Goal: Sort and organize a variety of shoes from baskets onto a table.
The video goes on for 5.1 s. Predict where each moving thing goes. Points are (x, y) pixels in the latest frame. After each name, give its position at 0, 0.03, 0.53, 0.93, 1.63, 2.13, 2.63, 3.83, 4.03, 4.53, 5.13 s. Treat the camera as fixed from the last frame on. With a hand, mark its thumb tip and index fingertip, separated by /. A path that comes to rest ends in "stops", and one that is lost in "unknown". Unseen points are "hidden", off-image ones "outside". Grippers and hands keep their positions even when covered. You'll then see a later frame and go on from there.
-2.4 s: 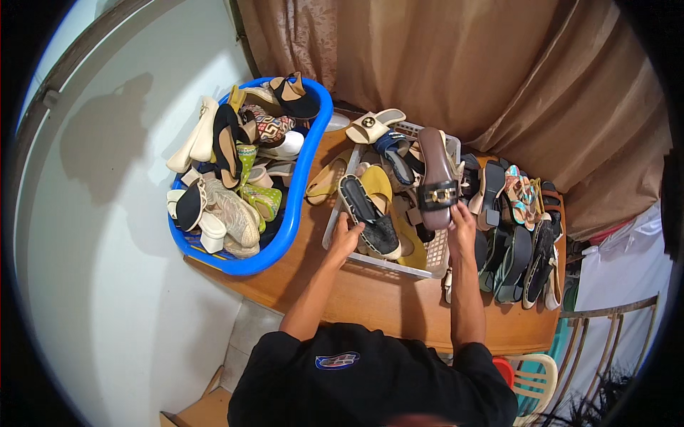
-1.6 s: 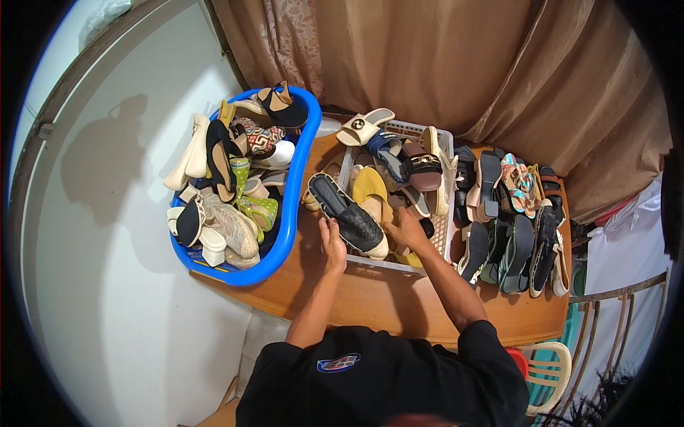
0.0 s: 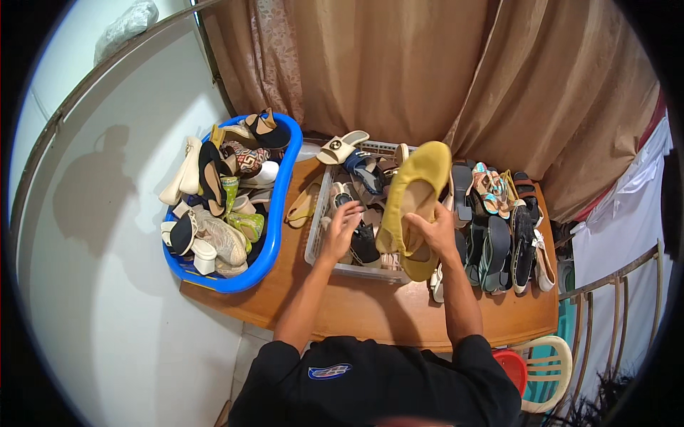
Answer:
yellow slingback flat: (413, 195) (410, 197) (352, 232) (348, 225) (376, 235) (381, 237) (383, 238) (380, 241) (380, 238) (386, 241) (394, 233)
yellow slingback flat: (419, 259) (419, 261) (401, 282) (418, 264) (420, 280) (406, 280) (413, 280) (402, 286) (397, 286) (402, 288) (412, 276)
left hand: (358, 220)/(350, 206) (362, 216)/(358, 201) (349, 230)/(369, 219) (347, 234)/(362, 210) (350, 238)/(383, 222) (358, 238)/(383, 223) (362, 237)/(385, 225) (360, 239)/(390, 238) (358, 242)/(389, 240) (371, 251)/(397, 245) (376, 251)/(405, 240)
right hand: (411, 215)/(417, 204) (405, 218)/(411, 205) (388, 247)/(387, 238) (426, 284)/(421, 263) (435, 292)/(419, 277) (426, 282)/(419, 265) (435, 278)/(428, 262) (414, 284)/(408, 274) (409, 281)/(410, 271) (414, 282)/(415, 282) (435, 291)/(437, 288)

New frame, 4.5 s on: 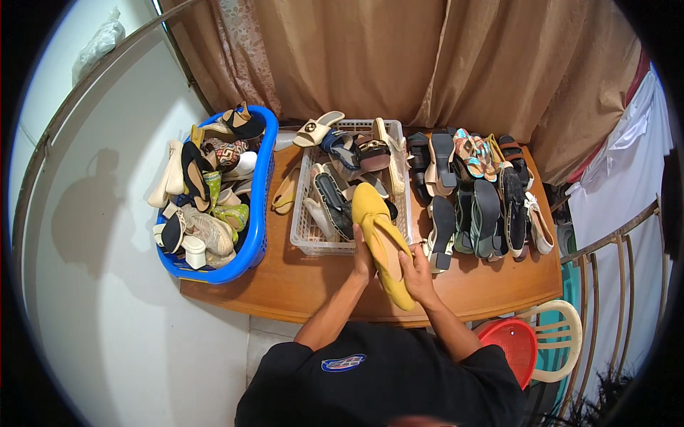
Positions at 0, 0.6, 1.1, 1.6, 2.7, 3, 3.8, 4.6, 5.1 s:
yellow slingback flat: (370, 216) (377, 208) (429, 204) (455, 243) (510, 235) (517, 208) (525, 188) stops
yellow slingback flat: (390, 262) (399, 248) (445, 251) (468, 276) (508, 267) (519, 246) (515, 216) (530, 216) (530, 216)
left hand: (353, 226)/(380, 219) (358, 226)/(388, 213) (418, 225)/(443, 219) (460, 209)/(466, 219) (522, 201)/(524, 214) (527, 195)/(528, 189) (511, 226)/(510, 208) (389, 200)/(387, 194) (341, 225)/(335, 217)
right hand: (401, 254)/(403, 254) (425, 261)/(427, 258) (470, 260)/(474, 248) (494, 281)/(493, 271) (519, 274)/(524, 258) (532, 247)/(534, 238) (524, 216)/(533, 211) (447, 197)/(444, 192) (355, 220)/(358, 198)

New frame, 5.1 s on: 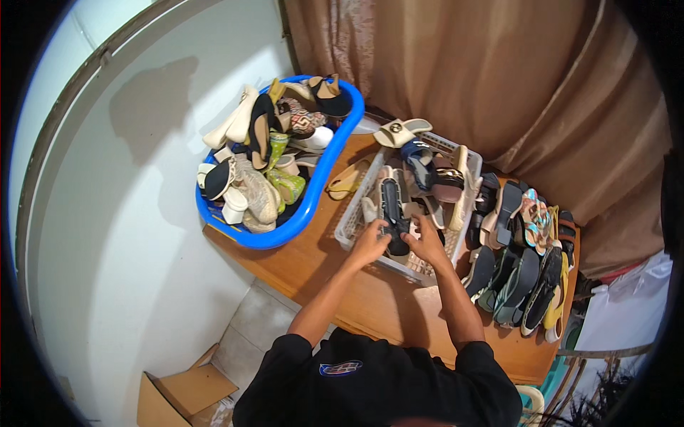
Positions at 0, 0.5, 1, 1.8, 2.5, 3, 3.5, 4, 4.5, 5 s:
black leather espadrille: (393, 211) (390, 205) (400, 203) (407, 239) stops
beige floral espadrille mule: (371, 209) (371, 209) (379, 206) (387, 209) (394, 202) (405, 229) (425, 209) (425, 229) (417, 236) (425, 217)
beige mesh espadrille mule: (462, 188) (462, 188) (462, 188) (465, 185) (493, 207) (482, 226) (494, 235) (492, 245) (467, 247) (472, 199)
left hand: (389, 236)/(385, 225) (386, 237)/(388, 228) (387, 226)/(370, 206) (391, 215)/(386, 206) (390, 199)/(395, 193) (400, 231)/(422, 218) (399, 231)/(418, 192) (385, 244)/(406, 206) (379, 252)/(406, 215) (402, 243)/(404, 201)
right hand: (404, 237)/(415, 216) (387, 245)/(416, 210) (400, 240)/(419, 221) (455, 216)/(472, 209) (491, 241)/(496, 229) (482, 260)/(474, 235) (480, 263)/(488, 236) (483, 258)/(484, 252) (446, 261)/(445, 255) (454, 241)/(489, 223)

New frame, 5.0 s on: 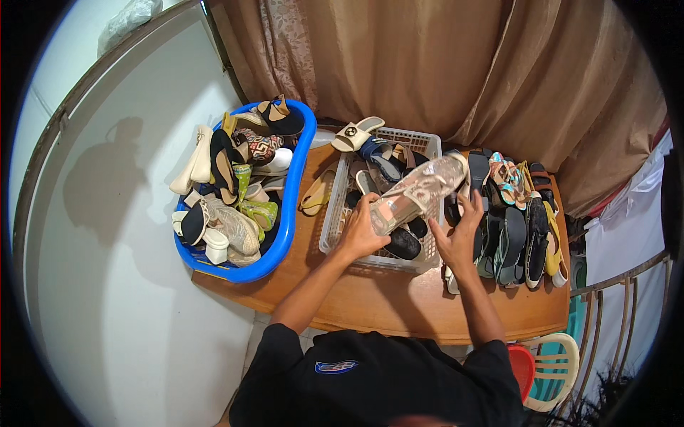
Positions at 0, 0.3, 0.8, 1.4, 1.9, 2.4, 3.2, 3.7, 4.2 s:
beige floral espadrille mule: (401, 206) (438, 176) (408, 184) (370, 201) (358, 190) (376, 186) (392, 204) (363, 199) (379, 203)
beige mesh espadrille mule: (440, 177) (411, 220) (415, 264) (404, 268) (429, 257) (425, 256) (426, 263) (427, 230) (430, 232)
left hand: (386, 238)/(377, 198) (413, 238)/(393, 199) (406, 214)/(384, 177) (366, 198)/(338, 186) (352, 187)/(318, 174) (388, 195)/(347, 175) (393, 210)/(399, 190) (364, 196)/(374, 185) (355, 198)/(380, 188)
right hand: (435, 221)/(463, 194) (414, 219)/(435, 196) (411, 232)/(418, 205) (408, 236)/(403, 221) (428, 243)/(421, 233) (418, 242)/(416, 227) (419, 232)/(428, 228) (447, 239)/(442, 214) (446, 241)/(449, 224)

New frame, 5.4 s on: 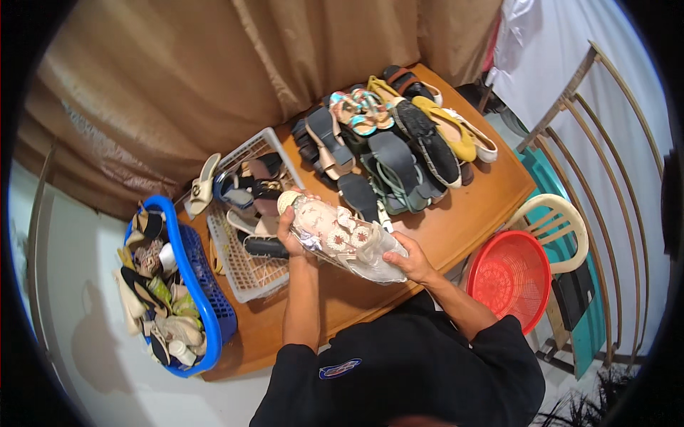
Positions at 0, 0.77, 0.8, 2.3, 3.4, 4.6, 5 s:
beige floral espadrille mule: (321, 224) (444, 229) (444, 228) (409, 244) stops
beige mesh espadrille mule: (376, 253) (471, 215) (470, 213) (461, 203) stops
navy blue slide sandal: (235, 191) (235, 191) (235, 191) (235, 191) (232, 246) (232, 267) (230, 266)
cream slide with round emblem: (203, 185) (203, 185) (203, 185) (203, 185) (203, 185) (216, 193) (243, 237)
left hand: (286, 211)/(298, 192) (427, 244)/(419, 234) (429, 244)/(420, 233) (256, 269)/(254, 264) (241, 259)/(253, 257) (232, 271)/(226, 264) (233, 273)/(222, 271)
right hand: (383, 256)/(382, 250) (485, 210)/(481, 200) (484, 207)/(481, 196) (282, 212)/(274, 201) (257, 259)/(250, 238) (228, 202)/(227, 189) (287, 233)/(264, 234)

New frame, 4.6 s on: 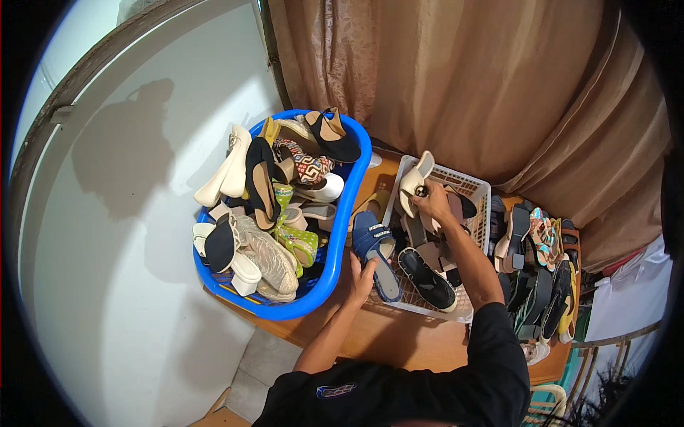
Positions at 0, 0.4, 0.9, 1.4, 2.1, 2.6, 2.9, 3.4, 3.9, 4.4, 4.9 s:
navy blue slide sandal: (375, 254) (371, 250) (406, 261) (419, 267) (451, 284) (476, 303) (484, 309) (480, 301) (442, 313) (442, 321) (441, 321)
cream slide with round emblem: (415, 184) (444, 260) (444, 301) (439, 320) (456, 332) (482, 345) (479, 352) (478, 346) (462, 347) (463, 354) (463, 360)
left hand: (375, 259)/(368, 245) (373, 261)/(353, 243) (405, 279)/(392, 249) (400, 268)/(432, 255) (445, 289)/(461, 288) (478, 302)/(486, 306) (483, 313)/(489, 313) (477, 309)/(486, 305) (453, 278)/(453, 286) (440, 283)/(443, 292) (436, 280)/(442, 289)
right hand: (414, 200)/(421, 189) (470, 287)/(457, 273) (465, 316)/(455, 307) (447, 329)/(446, 320) (465, 340)/(463, 326) (509, 353)/(492, 330) (496, 360)/(476, 338) (491, 355)/(478, 334) (480, 345)/(470, 331) (487, 347)/(471, 337) (485, 360)/(473, 344)

